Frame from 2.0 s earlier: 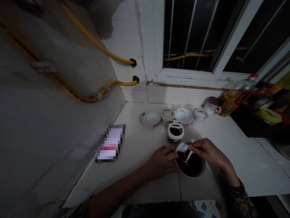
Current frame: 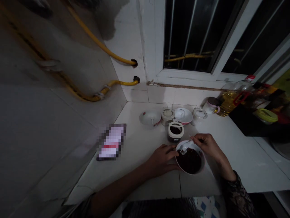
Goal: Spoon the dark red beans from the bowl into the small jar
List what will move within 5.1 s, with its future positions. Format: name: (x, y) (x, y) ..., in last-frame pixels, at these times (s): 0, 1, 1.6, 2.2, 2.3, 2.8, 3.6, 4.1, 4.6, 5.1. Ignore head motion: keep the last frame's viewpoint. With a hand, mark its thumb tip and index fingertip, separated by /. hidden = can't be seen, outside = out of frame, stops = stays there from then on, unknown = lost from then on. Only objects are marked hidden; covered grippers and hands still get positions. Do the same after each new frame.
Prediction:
small white plastic spoon: (187, 146) (189, 134) (190, 137) (190, 152) (190, 150) (191, 147) (183, 127) (190, 144) (187, 148) (189, 147)
right hand: (190, 138)/(197, 146) (196, 125)/(198, 134) (198, 128)/(201, 137) (190, 140)/(198, 148) (192, 138)/(200, 146) (192, 136)/(199, 144) (187, 127)/(189, 132) (195, 137)/(197, 143) (191, 137)/(195, 147) (193, 135)/(198, 145)

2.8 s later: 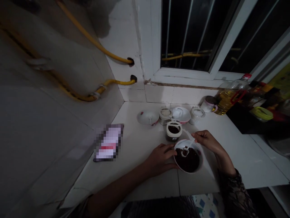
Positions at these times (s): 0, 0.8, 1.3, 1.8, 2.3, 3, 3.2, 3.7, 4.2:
small white plastic spoon: (189, 146) (182, 126) (188, 143) (186, 146) (187, 146) (188, 132) (186, 123) (186, 135) (184, 149)
right hand: (190, 135)/(197, 143) (186, 126)/(188, 131) (193, 136)/(195, 142) (189, 136)/(194, 145) (192, 134)/(196, 144) (195, 122)/(197, 132) (195, 115)/(195, 125) (195, 127)/(197, 135) (183, 140)/(189, 148)

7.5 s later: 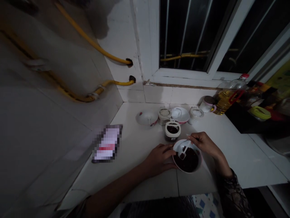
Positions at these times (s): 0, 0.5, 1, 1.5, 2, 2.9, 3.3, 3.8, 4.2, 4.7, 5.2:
small white plastic spoon: (186, 150) (186, 149) (184, 131) (183, 128) (184, 144) (184, 150) (185, 144) (181, 126) (188, 138) (182, 151) (185, 150)
right hand: (187, 137)/(195, 145) (187, 135)/(194, 143) (191, 122)/(193, 132) (191, 127)/(191, 132) (186, 137)/(188, 143) (185, 137)/(192, 146) (188, 132)/(193, 141) (186, 123)/(188, 129) (194, 129)/(197, 138) (180, 142)/(186, 149) (186, 136)/(192, 145)

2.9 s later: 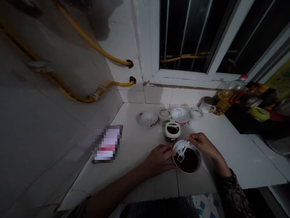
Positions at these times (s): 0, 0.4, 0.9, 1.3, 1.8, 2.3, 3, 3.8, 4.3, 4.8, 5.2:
small white plastic spoon: (184, 151) (185, 145) (181, 126) (188, 139) (182, 152) (185, 150) (185, 136) (187, 141) (184, 152) (185, 149) (185, 148)
right hand: (185, 138)/(192, 146) (188, 132)/(193, 142) (186, 124)/(188, 130) (193, 129)/(197, 138) (180, 142)/(185, 150) (186, 137)/(192, 145) (189, 125)/(193, 135) (191, 131)/(195, 140) (182, 143)/(186, 150) (187, 136)/(194, 144) (187, 135)/(193, 143)

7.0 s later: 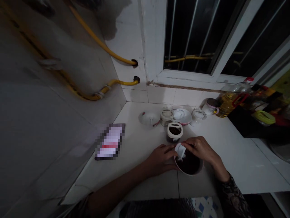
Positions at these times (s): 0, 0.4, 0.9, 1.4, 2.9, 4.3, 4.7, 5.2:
small white plastic spoon: (183, 153) (187, 149) (187, 145) (187, 127) (188, 150) (190, 131) (185, 147) (187, 151)
right hand: (182, 143)/(186, 150) (189, 136)/(195, 145) (190, 133)/(195, 142) (196, 121)/(194, 130) (190, 136)/(196, 145) (199, 128)/(198, 133) (187, 139)/(191, 146) (189, 138)/(196, 146)

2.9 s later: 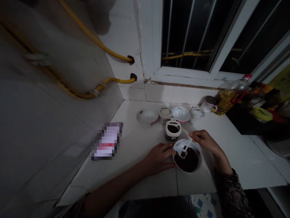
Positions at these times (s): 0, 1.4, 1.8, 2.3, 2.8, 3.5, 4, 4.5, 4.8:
small white plastic spoon: (187, 148) (188, 129) (184, 145) (185, 149) (185, 145) (186, 130) (184, 125) (186, 144) (186, 152)
right hand: (189, 134)/(194, 143) (198, 125)/(197, 131) (185, 137)/(190, 144) (187, 136)/(194, 144) (188, 134)/(193, 141) (192, 123)/(194, 132) (191, 128)/(190, 130) (188, 139)/(193, 146) (187, 143)/(192, 151)

